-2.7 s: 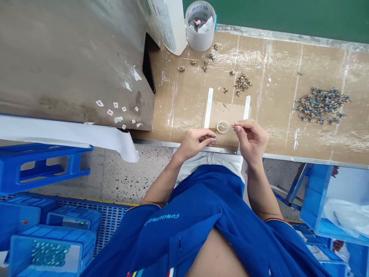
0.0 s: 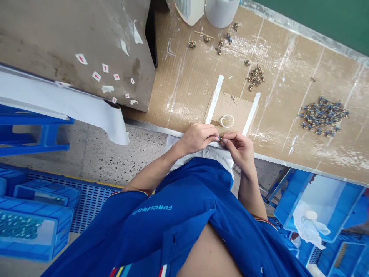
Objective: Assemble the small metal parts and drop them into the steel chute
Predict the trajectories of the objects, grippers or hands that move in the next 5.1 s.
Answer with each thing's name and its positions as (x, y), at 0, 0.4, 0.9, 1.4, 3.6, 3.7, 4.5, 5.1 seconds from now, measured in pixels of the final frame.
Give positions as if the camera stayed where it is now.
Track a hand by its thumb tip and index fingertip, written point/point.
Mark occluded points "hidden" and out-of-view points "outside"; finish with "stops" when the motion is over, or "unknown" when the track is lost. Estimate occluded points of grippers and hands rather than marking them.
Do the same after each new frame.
tiny blue insert: hidden hidden hidden hidden hidden hidden (199, 132) (213, 130)
left hand: (219, 137)/(216, 140) (219, 138)/(215, 140) (218, 137)/(214, 141) (220, 138)/(217, 141) (68, 43)/(19, 5) (61, 73)/(16, 48) (202, 135)/(198, 132) (214, 132)/(212, 131)
right hand: (222, 139)/(221, 140) (221, 139)/(221, 143) (222, 140)/(219, 144) (223, 139)/(223, 142) (307, 132)/(311, 135) (306, 132)/(310, 135) (305, 131)/(305, 137) (231, 120)/(229, 121)

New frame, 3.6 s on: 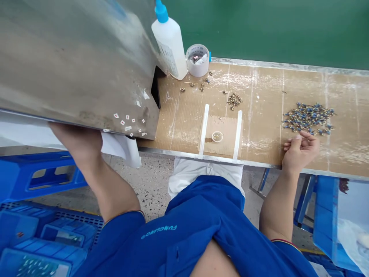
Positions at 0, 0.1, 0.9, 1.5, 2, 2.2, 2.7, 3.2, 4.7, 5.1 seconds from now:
tiny blue insert: hidden hidden (192, 148) (207, 146) stops
left hand: (110, 110)/(92, 100) (104, 125)/(86, 118) (193, 150)/(192, 149) (208, 147)/(207, 147) stops
right hand: (294, 134)/(300, 136) (293, 134)/(299, 136) (290, 133)/(294, 139) (220, 135)/(218, 136) (220, 134)/(219, 140) (222, 135)/(220, 139) (217, 138)/(215, 142) (215, 139)/(213, 144) (233, 109)/(227, 109) (236, 110)/(231, 109)

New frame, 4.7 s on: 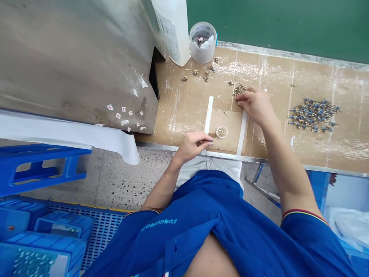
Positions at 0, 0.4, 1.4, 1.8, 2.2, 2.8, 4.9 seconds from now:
small brass fitting: (237, 101) (239, 102) (227, 145) (217, 146) (216, 149) (214, 151) hidden
tiny blue insert: (212, 142) (211, 142) (214, 147) (216, 148) (214, 150) (213, 152) hidden
left hand: (213, 143)/(213, 144) (212, 143)/(212, 143) (215, 148)/(213, 150) (217, 148)/(213, 151) (215, 149)/(212, 153) (212, 149)/(211, 154) unknown
right hand: (238, 102)/(233, 102) (242, 104)/(236, 102) (227, 145)/(228, 144) (217, 147)/(219, 147) (215, 149)/(217, 151) (212, 151)/(215, 153) (293, 130)/(292, 127)

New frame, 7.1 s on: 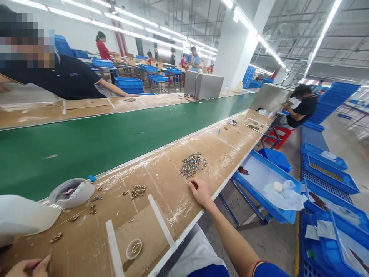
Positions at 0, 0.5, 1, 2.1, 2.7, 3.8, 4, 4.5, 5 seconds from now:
thin wooden glue pick: (135, 248) (135, 248) (138, 244) (139, 247) (142, 246) (136, 261) (141, 249) stops
tiny blue insert: hidden hidden (122, 270) (130, 271) (141, 265) (141, 263) (141, 263) (140, 264) (137, 267)
right hand: (190, 183)/(186, 186) (173, 196)/(171, 195) (135, 249)/(136, 239) (134, 245)/(138, 246) (145, 235)/(150, 235) (134, 258)/(136, 262) (142, 242)/(144, 243) (150, 201)/(150, 200) (151, 197)/(147, 205)

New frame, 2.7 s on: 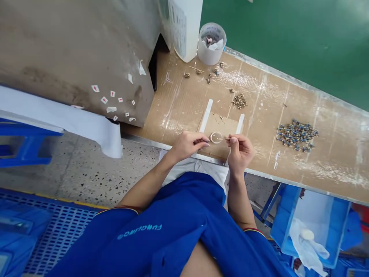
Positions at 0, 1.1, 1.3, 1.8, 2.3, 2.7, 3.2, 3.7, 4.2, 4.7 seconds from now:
thin wooden glue pick: (222, 138) (214, 141) (220, 139) (216, 138) stops
small brass fitting: hidden hidden hidden hidden hidden (235, 112) (220, 149) (212, 150) (211, 152) (209, 154)
tiny blue insert: (208, 144) (209, 144) (209, 143) (209, 143) (208, 143) (207, 145) (208, 151) (209, 151) (209, 153) (207, 154)
left hand: (208, 143)/(208, 143) (209, 143)/(208, 145) (208, 143)/(208, 145) (209, 144)/(208, 145) (207, 144)/(206, 146) (209, 145)/(206, 147) (208, 149)/(210, 150) (210, 150)/(208, 152) (209, 151)/(207, 156) (206, 153)/(205, 158)
right hand: (232, 137)/(228, 138) (218, 140)/(214, 142) (228, 138)/(225, 139) (244, 115)/(241, 113) (242, 113)/(234, 114) (237, 113)/(236, 113) (221, 149)/(221, 149) (213, 150)/(212, 150) (211, 152)/(212, 155) (209, 154)/(212, 159)

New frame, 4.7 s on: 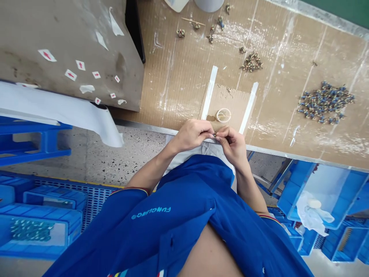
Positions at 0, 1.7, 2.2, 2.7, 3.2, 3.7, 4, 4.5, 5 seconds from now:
thin wooden glue pick: (223, 115) (223, 115) (223, 115) (223, 115) (223, 115) (223, 115) (226, 115) (226, 115) (221, 125)
tiny blue insert: hidden hidden hidden hidden (168, 138) (213, 126) stops
right hand: (216, 135)/(218, 140) (312, 114)/(311, 115) (312, 119)/(306, 121) (311, 119)/(307, 123) (310, 117)/(307, 126) (240, 119)/(240, 113) (229, 116)/(226, 117) (231, 113)/(226, 117) (229, 122)/(222, 125)

